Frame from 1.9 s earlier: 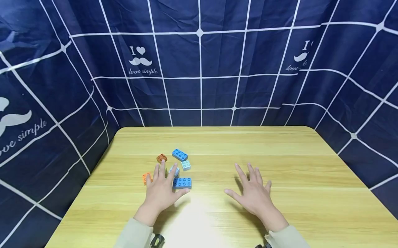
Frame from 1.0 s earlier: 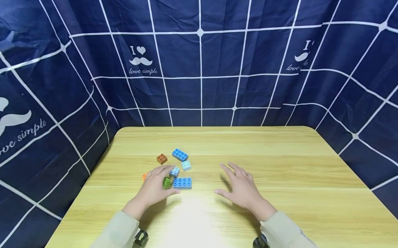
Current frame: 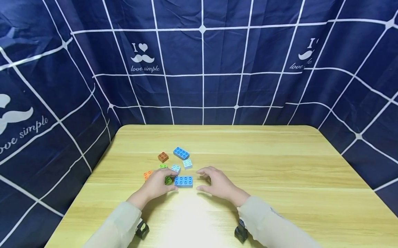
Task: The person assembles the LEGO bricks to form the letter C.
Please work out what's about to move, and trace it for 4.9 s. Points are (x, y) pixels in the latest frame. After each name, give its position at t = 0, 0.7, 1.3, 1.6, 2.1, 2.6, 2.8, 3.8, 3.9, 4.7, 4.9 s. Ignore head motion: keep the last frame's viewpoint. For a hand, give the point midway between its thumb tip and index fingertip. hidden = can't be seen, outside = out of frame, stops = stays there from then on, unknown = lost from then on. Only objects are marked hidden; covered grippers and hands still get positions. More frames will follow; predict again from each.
long blue LEGO brick: (183, 181) (184, 181) (191, 182) (199, 183) (212, 186) (216, 189) stops
left hand: (183, 182) (184, 183) (191, 184) (199, 185) (212, 188) (216, 191) (216, 191) (187, 179) (184, 179) (171, 183) (172, 184)
right hand: (202, 181) (195, 182) (201, 184) (210, 185) (223, 189) (227, 191) stops

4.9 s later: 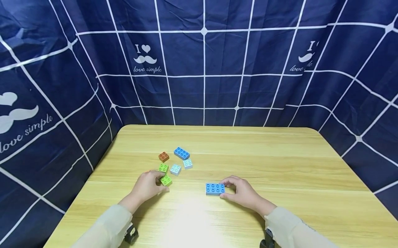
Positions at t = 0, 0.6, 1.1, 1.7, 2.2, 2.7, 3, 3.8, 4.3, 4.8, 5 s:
lime green square LEGO brick: (166, 180) (177, 182) (198, 180) (218, 183) (223, 185) stops
left hand: (172, 183) (183, 185) (205, 183) (225, 187) (229, 189) (230, 189) (231, 189) (230, 189) (230, 189) (226, 186) (214, 179)

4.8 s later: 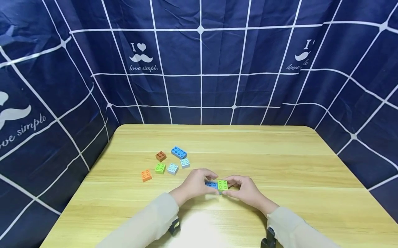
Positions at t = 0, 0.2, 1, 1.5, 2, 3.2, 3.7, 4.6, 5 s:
orange square LEGO brick: (146, 175) (146, 175) (146, 175) (146, 175) (147, 176) (192, 182) (201, 182) stops
left hand: (224, 186) (213, 179) (162, 171) (151, 175) (151, 177) (198, 184) (207, 184) stops

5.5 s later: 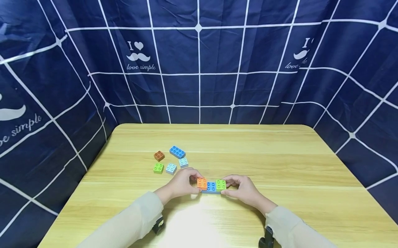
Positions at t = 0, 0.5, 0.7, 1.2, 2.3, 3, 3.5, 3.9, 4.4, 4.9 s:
lime green square LEGO brick: (158, 167) (158, 167) (158, 167) (158, 167) (158, 167) (160, 168) (172, 167) (190, 167) (212, 174) (220, 179)
left hand: (208, 187) (207, 188) (207, 188) (202, 182) (163, 168) (165, 169) (178, 169) (196, 170) (219, 178) (227, 185)

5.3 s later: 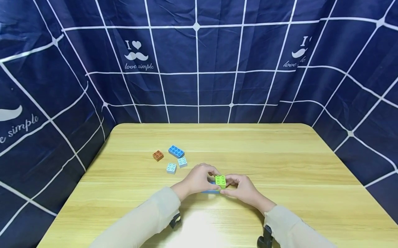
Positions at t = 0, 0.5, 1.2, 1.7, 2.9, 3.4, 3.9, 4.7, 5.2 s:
pale blue square LEGO brick: (171, 168) (171, 168) (171, 168) (171, 168) (171, 168) (172, 168) (187, 167) (219, 178) (222, 178)
left hand: (227, 185) (226, 186) (226, 186) (222, 183) (177, 169) (177, 170) (194, 168) (226, 180) (228, 181)

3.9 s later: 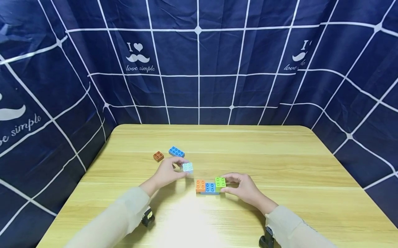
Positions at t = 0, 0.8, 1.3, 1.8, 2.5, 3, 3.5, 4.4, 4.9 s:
pale blue square LEGO brick: (188, 167) (220, 179) stops
left hand: (194, 169) (226, 181) (229, 183) (229, 184) (227, 185) (226, 184) (195, 167) (162, 156) (163, 158)

